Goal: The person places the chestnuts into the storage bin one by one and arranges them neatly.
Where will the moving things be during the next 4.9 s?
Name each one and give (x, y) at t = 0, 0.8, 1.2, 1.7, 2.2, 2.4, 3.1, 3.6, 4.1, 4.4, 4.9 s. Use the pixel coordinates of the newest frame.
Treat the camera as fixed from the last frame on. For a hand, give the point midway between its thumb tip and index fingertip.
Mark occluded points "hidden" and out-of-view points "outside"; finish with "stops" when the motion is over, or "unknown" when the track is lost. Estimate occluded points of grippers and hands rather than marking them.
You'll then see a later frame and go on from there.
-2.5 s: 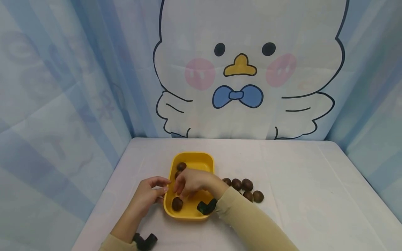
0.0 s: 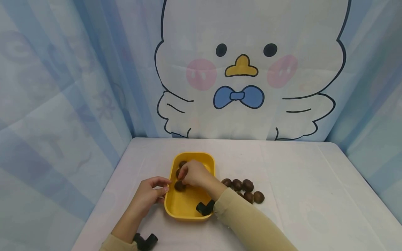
right hand: (183, 180) (186, 175) (193, 170) (202, 168) (217, 168) (223, 169) (245, 174) (256, 182) (261, 191) (259, 194) (259, 197)

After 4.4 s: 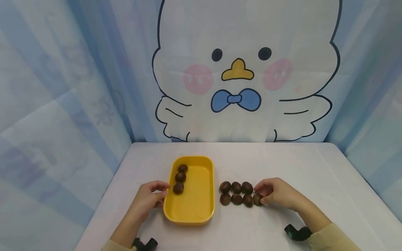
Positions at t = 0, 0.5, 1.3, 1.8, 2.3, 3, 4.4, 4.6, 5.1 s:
brown chestnut: (258, 200) (259, 201) (260, 200) (256, 193) (243, 186) (216, 178) (180, 180) (179, 182) (178, 190)
right hand: (258, 196) (258, 199) (259, 197) (255, 192) (242, 183) (216, 176) (181, 179) (180, 181) (179, 188)

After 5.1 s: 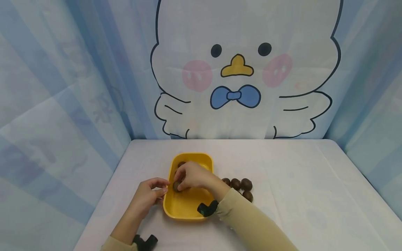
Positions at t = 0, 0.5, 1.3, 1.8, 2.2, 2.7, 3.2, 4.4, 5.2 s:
brown chestnut: (177, 187) (177, 191) (177, 191) (177, 191) (178, 196) stops
right hand: (178, 186) (177, 190) (178, 192) (181, 188) (182, 188) (183, 187) (189, 183) (225, 171) (247, 176)

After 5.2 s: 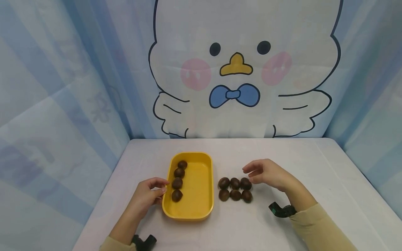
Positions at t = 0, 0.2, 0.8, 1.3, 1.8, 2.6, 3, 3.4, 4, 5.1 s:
brown chestnut: (246, 183) (246, 183) (246, 183) (246, 182) (247, 179) (239, 175) (228, 173) (216, 171) (199, 169) (178, 189)
right hand: (246, 175) (248, 177) (246, 182) (245, 181) (246, 178) (239, 175) (228, 172) (216, 170) (200, 168) (180, 186)

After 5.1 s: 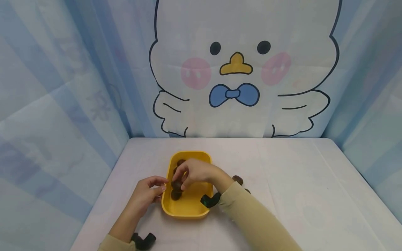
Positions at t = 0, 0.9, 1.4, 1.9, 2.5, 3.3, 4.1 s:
brown chestnut: (178, 187) (174, 201) (174, 202) (175, 207) stops
right hand: (179, 184) (176, 200) (176, 201) (177, 200) (180, 194) (187, 186) (206, 180)

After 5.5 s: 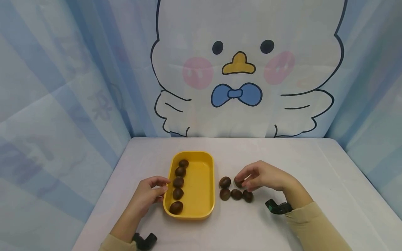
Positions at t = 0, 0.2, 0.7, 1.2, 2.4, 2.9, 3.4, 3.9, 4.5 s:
brown chestnut: (239, 182) (239, 182) (239, 182) (239, 181) (236, 176) (228, 168) (217, 162) (207, 160) (195, 160)
right hand: (242, 182) (244, 182) (247, 179) (240, 179) (235, 174) (229, 167) (218, 161) (208, 159) (196, 159)

